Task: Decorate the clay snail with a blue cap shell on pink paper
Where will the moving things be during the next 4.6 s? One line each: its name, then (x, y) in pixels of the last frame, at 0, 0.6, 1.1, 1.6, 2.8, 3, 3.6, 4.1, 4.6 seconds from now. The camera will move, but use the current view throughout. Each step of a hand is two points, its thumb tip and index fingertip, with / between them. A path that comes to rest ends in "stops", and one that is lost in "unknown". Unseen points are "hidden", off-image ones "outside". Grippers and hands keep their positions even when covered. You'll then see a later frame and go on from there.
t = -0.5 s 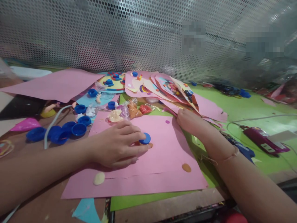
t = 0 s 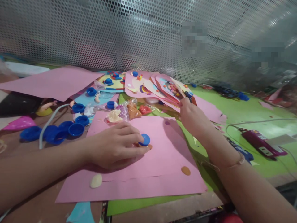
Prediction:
pink plastic clay sculpting tool: hidden (148, 117) (147, 127) (148, 128) (149, 124) (149, 124) (150, 128) stops
left hand: (136, 153)/(148, 150) (128, 123)/(130, 122) (129, 124)/(134, 127) (135, 127)/(136, 131) (133, 131)/(135, 136) stops
right hand: (182, 113)/(177, 109) (159, 117)/(155, 121) (152, 124)/(145, 124) (151, 125)/(147, 129) (153, 122)/(155, 129) (153, 122)/(152, 128) (152, 126)/(147, 125) (152, 127)/(147, 127) (152, 127)/(148, 128)

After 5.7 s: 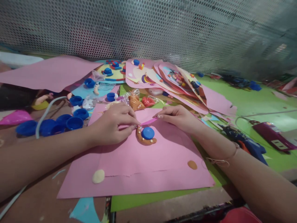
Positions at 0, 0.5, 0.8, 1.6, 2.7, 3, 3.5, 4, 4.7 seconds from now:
left hand: (135, 123)/(140, 127) (136, 126)/(143, 129) (135, 126)/(142, 129) (135, 126)/(141, 131) (136, 126)/(136, 132) (135, 126)/(136, 132) (135, 128)/(144, 132) (135, 129)/(142, 133) (134, 127)/(141, 129)

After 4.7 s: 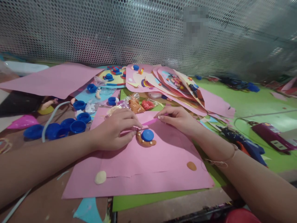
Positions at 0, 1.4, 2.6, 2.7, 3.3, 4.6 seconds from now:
pink plastic clay sculpting tool: (154, 120) (147, 127) (146, 127) (146, 126) (144, 127) (153, 118)
left hand: (135, 129)/(141, 132) (138, 130)/(134, 135) (139, 128)/(134, 136) (139, 129)/(134, 136) (139, 130)/(134, 137) (134, 135)/(143, 136)
right hand: (157, 117)/(155, 119) (149, 123)/(149, 128) (147, 122)/(148, 127) (146, 122)/(147, 127) (143, 122)/(148, 124) (154, 112)/(160, 117)

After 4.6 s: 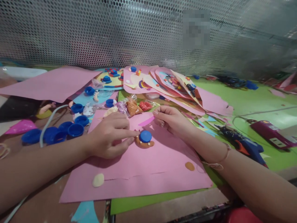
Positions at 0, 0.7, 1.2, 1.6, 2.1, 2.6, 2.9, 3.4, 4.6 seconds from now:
pink plastic clay sculpting tool: (150, 120) (150, 123) (151, 121) (149, 123) (150, 120) (151, 117) (152, 117) (152, 113) (151, 111)
cream clay in a clear plastic bag: (110, 113) (110, 113) (110, 113) (110, 113) (110, 113) (110, 113) (110, 113) hidden (126, 116)
left hand: (131, 137)/(140, 138) (133, 149)/(144, 148) (134, 139)/(144, 139) (139, 152)/(151, 145) (139, 153)/(152, 146) (139, 155)/(149, 148) (140, 156)/(150, 149) (131, 127)/(141, 120) (127, 121)/(132, 110)
right hand: (151, 114)/(157, 118) (151, 114)/(157, 120) (151, 114)/(156, 119) (150, 115)/(156, 120) (152, 113)/(156, 117) (152, 112)/(159, 115) (153, 111)/(160, 115) (155, 108)/(159, 111) (158, 107)/(154, 109)

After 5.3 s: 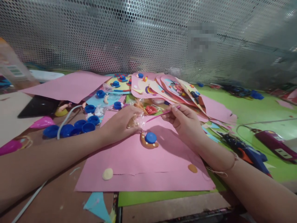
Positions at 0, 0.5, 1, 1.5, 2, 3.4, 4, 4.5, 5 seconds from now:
pink plastic clay sculpting tool: (163, 113) (161, 114) (160, 115) (161, 115) (162, 117) (165, 122) (164, 122) (167, 120) (169, 119)
cream clay in a clear plastic bag: (136, 121) (136, 119) (137, 121) (141, 125) (142, 126) (143, 133) (142, 125) (141, 122) (141, 121)
left hand: (140, 127)/(141, 114) (140, 125)/(142, 114) (140, 127)/(143, 115) (142, 131)/(148, 119) (141, 132)/(152, 119) (140, 136)/(149, 128) (142, 125)/(141, 127) (141, 121)/(139, 124) (141, 120)/(139, 123)
right hand: (172, 106)/(170, 112) (170, 110)/(167, 111) (166, 114)/(159, 112) (164, 113)/(162, 113) (164, 115)/(164, 115) (164, 121)/(159, 130) (165, 119)/(156, 125) (166, 119)/(157, 122) (169, 117)/(158, 122)

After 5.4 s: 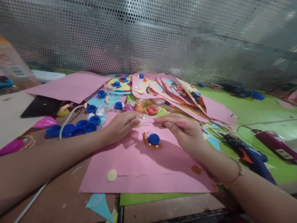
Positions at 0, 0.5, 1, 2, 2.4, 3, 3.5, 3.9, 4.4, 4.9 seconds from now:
pink plastic clay sculpting tool: (170, 124) (167, 131) (170, 122) (173, 122) (172, 126) (170, 136) (170, 125) (170, 120) (171, 130) (165, 136)
cream clay in a clear plastic bag: (142, 121) (141, 127) (140, 125) (147, 131) (145, 130) (143, 126) (143, 127) (145, 128) (141, 125) (141, 127)
left hand: (143, 119)/(139, 124) (146, 128)/(146, 123) (142, 125)/(143, 122) (143, 129)/(148, 124) (141, 128)/(146, 124) (143, 125)/(144, 123) (141, 125)/(144, 124) (143, 127)/(144, 126) (140, 122)/(143, 121) (140, 125)/(143, 124)
right hand: (164, 122)/(154, 122) (157, 132)/(146, 133) (168, 121)/(158, 123) (171, 122)/(162, 132) (166, 125)/(156, 134) (161, 135)/(150, 139) (163, 123)/(153, 126) (168, 115)/(160, 122) (160, 130)/(150, 131) (156, 134)/(144, 134)

